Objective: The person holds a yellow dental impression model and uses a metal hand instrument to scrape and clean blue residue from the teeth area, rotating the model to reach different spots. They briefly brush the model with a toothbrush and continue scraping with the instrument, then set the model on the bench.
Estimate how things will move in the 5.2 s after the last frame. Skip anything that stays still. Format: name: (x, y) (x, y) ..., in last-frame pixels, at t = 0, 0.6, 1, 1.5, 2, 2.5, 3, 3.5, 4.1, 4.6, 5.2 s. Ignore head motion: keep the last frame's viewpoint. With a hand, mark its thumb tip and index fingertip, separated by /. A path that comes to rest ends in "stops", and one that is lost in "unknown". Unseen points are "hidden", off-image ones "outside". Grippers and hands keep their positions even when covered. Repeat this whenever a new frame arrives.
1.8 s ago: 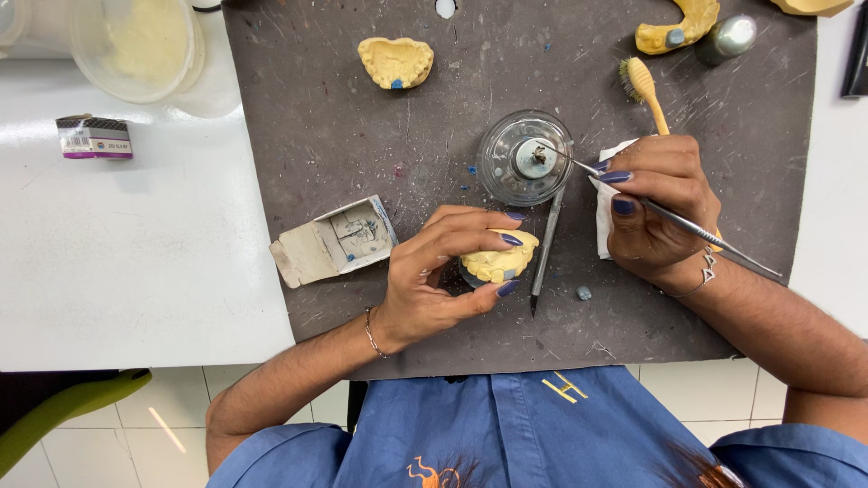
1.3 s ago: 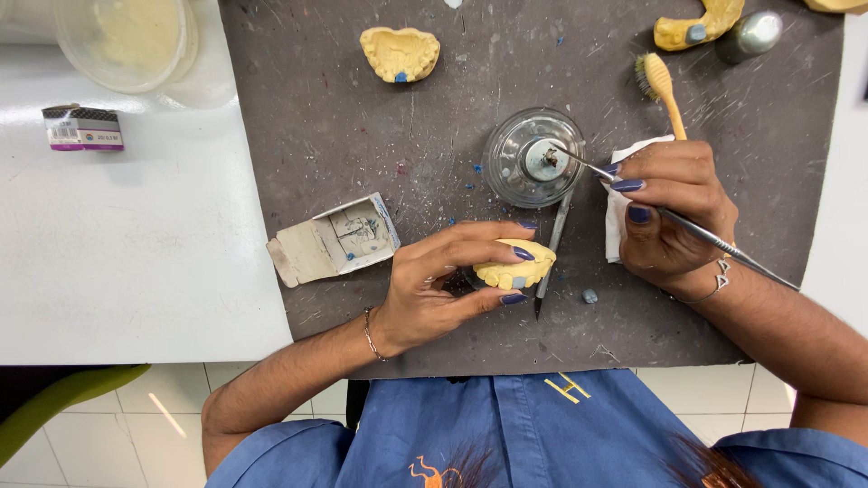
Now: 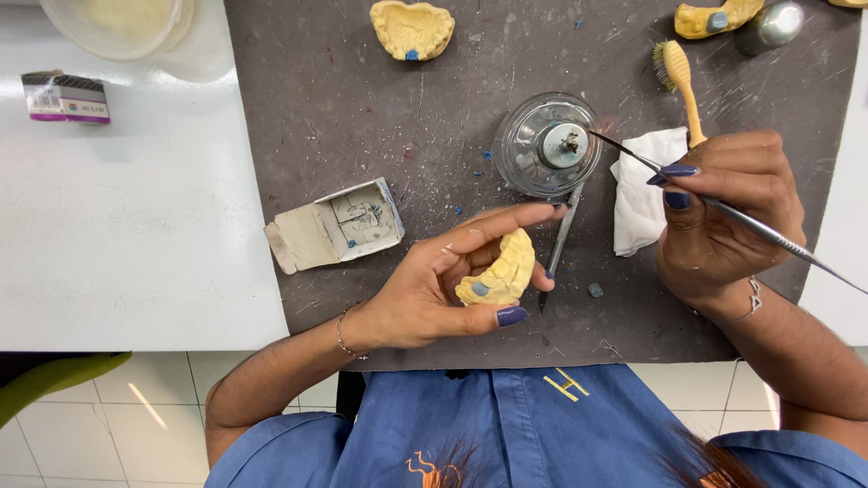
yellow dental arch model with blue wax tooth: (502, 274) (523, 290) (529, 300) (530, 297) (532, 297) (532, 297) (532, 289) (514, 268) (510, 273) (511, 284) (517, 290)
double-ended metal wax carving instrument: (728, 211) (739, 258) (712, 348) (703, 353) (705, 355) (707, 362) (742, 280) (726, 200) (725, 194) (724, 198) (707, 313)
left hand: (511, 321)/(543, 209) (532, 349)/(548, 248) (543, 338)/(557, 251) (547, 333)/(557, 250) (551, 331)/(560, 250) (554, 335)/(564, 254) (540, 322)/(552, 245) (523, 296)/(549, 246) (534, 315)/(546, 253) (527, 321)/(555, 258) (535, 327)/(558, 260)
right hand: (670, 184)/(690, 179) (655, 249)/(660, 233) (636, 341)/(637, 324) (621, 322)/(623, 312) (619, 332)/(621, 323) (625, 339)/(629, 330) (691, 252)/(724, 247) (701, 196)/(720, 175) (698, 193)/(720, 174) (695, 192)/(717, 183) (658, 304)/(662, 285)

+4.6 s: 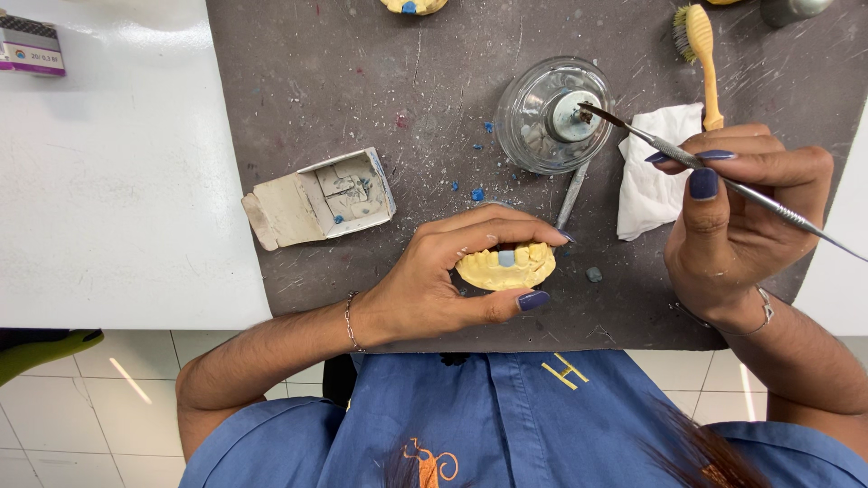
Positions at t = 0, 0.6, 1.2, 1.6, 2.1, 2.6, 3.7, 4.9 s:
yellow dental arch model with blue wax tooth: (506, 266) (512, 272) (526, 271) (527, 269) (528, 268) (529, 269) (523, 287) (518, 289)
double-ended metal wax carving instrument: (730, 183) (706, 301) (698, 360) (677, 377) (672, 380) (667, 384) (690, 220) (733, 247)
left hand: (520, 305)/(553, 241) (529, 311)/(556, 242) (548, 322)/(559, 214) (547, 319)/(559, 211) (550, 318)/(552, 214) (549, 321)/(553, 216) (543, 325)/(551, 256) (536, 326)/(546, 254)
right hand: (700, 176)/(724, 166) (656, 291)/(663, 271) (610, 319)/(625, 314) (598, 326)/(613, 324) (596, 329)/(604, 327) (599, 334)/(596, 327) (671, 218)/(688, 198) (669, 228)/(679, 207)

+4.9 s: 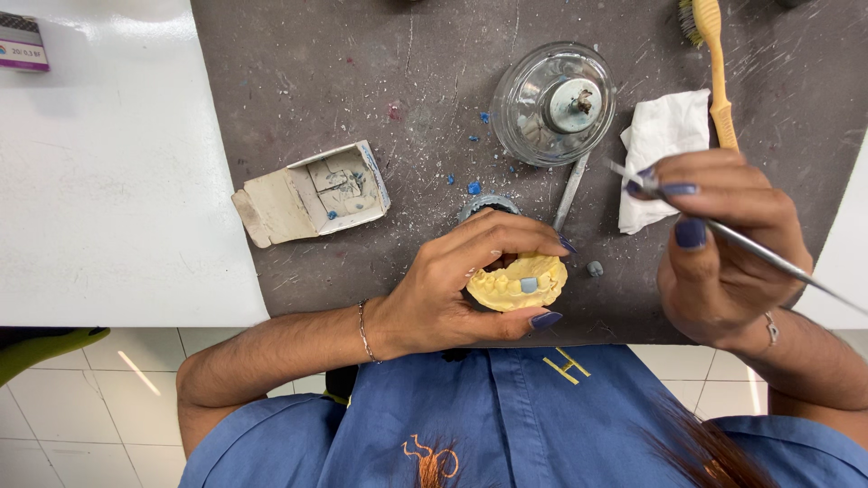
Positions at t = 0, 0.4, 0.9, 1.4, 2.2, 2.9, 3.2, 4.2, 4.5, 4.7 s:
yellow dental arch model with blue wax tooth: (518, 283) (521, 269) (524, 267) (525, 268) (525, 271) (531, 271) (531, 284) (515, 257) (525, 256) (529, 262)
double-ended metal wax carving instrument: (739, 240) (685, 363) (659, 368) (656, 369) (660, 375) (755, 315) (721, 223) (701, 214) (697, 351) (692, 361)
left hand: (536, 321)/(547, 248) (550, 328)/(539, 225) (551, 328)/(527, 221) (550, 328)/(530, 220) (551, 330)/(529, 223) (551, 329)/(539, 235) (548, 327)/(551, 260) (538, 308)/(536, 217) (546, 299)/(536, 223) (551, 311)/(541, 224)
right hand: (673, 221)/(683, 199) (613, 333)/(624, 320) (594, 351)/(622, 332) (587, 348)/(601, 329) (592, 355)/(618, 336) (683, 284)/(727, 270) (696, 214)/(714, 193) (668, 202)/(684, 174) (636, 347)/(614, 327) (633, 338)/(605, 326)

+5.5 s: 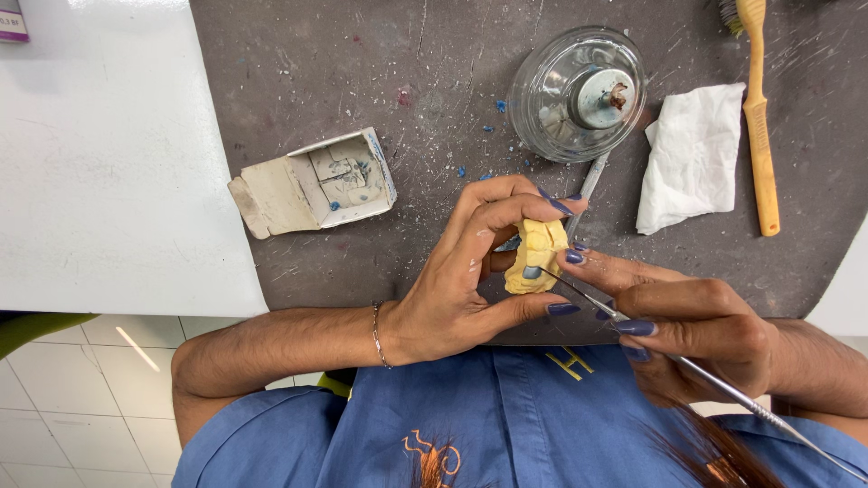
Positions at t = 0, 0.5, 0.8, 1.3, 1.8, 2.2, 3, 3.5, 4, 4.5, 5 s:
double-ended metal wax carving instrument: (692, 366) (693, 368) (693, 370) (757, 353) (696, 230) (701, 221) (709, 348) (688, 361) (687, 356) (688, 358) (700, 366)
left hand: (554, 306)/(548, 216) (555, 305)/(549, 217) (554, 304)/(547, 216) (552, 297)/(558, 213) (537, 301)/(559, 236) (532, 293)/(556, 234) (548, 297)/(559, 211) (552, 308)/(557, 208) stops
right hand: (630, 339)/(607, 319) (631, 338)/(604, 317) (630, 341)/(603, 319) (704, 320)/(737, 288) (671, 230)/(680, 193) (672, 223)/(681, 170) (647, 324)/(640, 302) (638, 325)/(627, 312) (638, 323)/(624, 312) (637, 325)/(626, 311) (641, 331)/(627, 314)

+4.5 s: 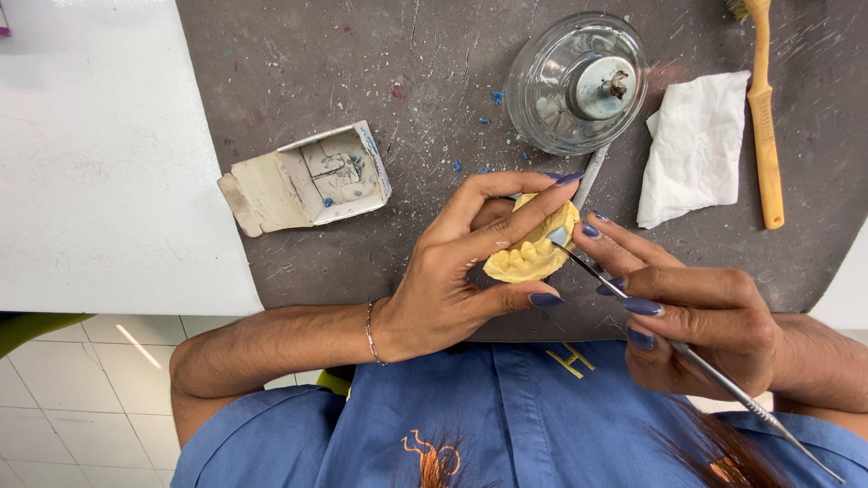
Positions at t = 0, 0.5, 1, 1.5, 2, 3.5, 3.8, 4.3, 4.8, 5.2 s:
double-ended metal wax carving instrument: (689, 352) (701, 360) (727, 222) (724, 287) (712, 328) (725, 345) (723, 345) (719, 345) (724, 352) (726, 355)
left hand: (553, 304)/(556, 199) (548, 302)/(553, 201) (528, 278)/(546, 195) (528, 279)/(547, 198) (532, 283)/(551, 200) (532, 284)/(547, 214) (543, 291)/(551, 211) stops
right hand: (638, 319)/(627, 305) (641, 325)/(628, 309) (698, 217)/(730, 191) (677, 266)/(702, 226) (645, 299)/(656, 282) (646, 310)/(661, 327) (642, 310)/(633, 306) (647, 313)/(627, 304) (648, 316)/(623, 313) (652, 318)/(644, 318)

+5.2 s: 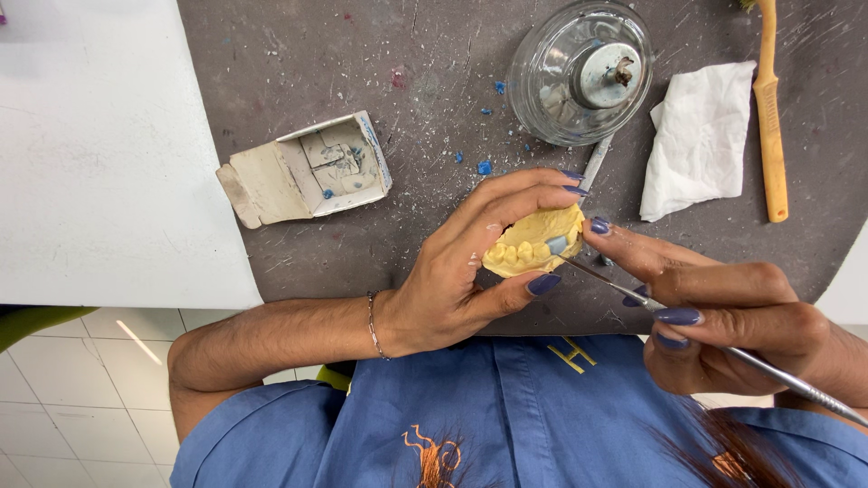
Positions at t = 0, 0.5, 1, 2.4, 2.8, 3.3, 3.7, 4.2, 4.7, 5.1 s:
yellow dental arch model with blue wax tooth: (536, 243) (536, 242) (522, 240) (532, 242) (534, 245) (527, 252) (529, 266) stops
double-ended metal wax carving instrument: (728, 350) (725, 347) (811, 284) (722, 193) (712, 185) (737, 269) (726, 287) stops
left hand: (544, 288)/(555, 208) (545, 288)/(556, 208) (522, 258)/(518, 196) (530, 294)/(557, 196) (531, 290)/(553, 207) (521, 289)/(533, 213) (522, 300)/(550, 242) (520, 305)/(558, 241) (521, 308)/(557, 247) (524, 314)/(559, 247)
right hand: (653, 313)/(646, 313) (653, 312)/(644, 306) (758, 266)/(771, 243) (668, 166)/(680, 140) (669, 166)/(683, 136) (738, 280)/(709, 255) (720, 300)/(702, 276) (721, 305)/(700, 281) (716, 307)/(694, 283) (723, 305)/(710, 276)

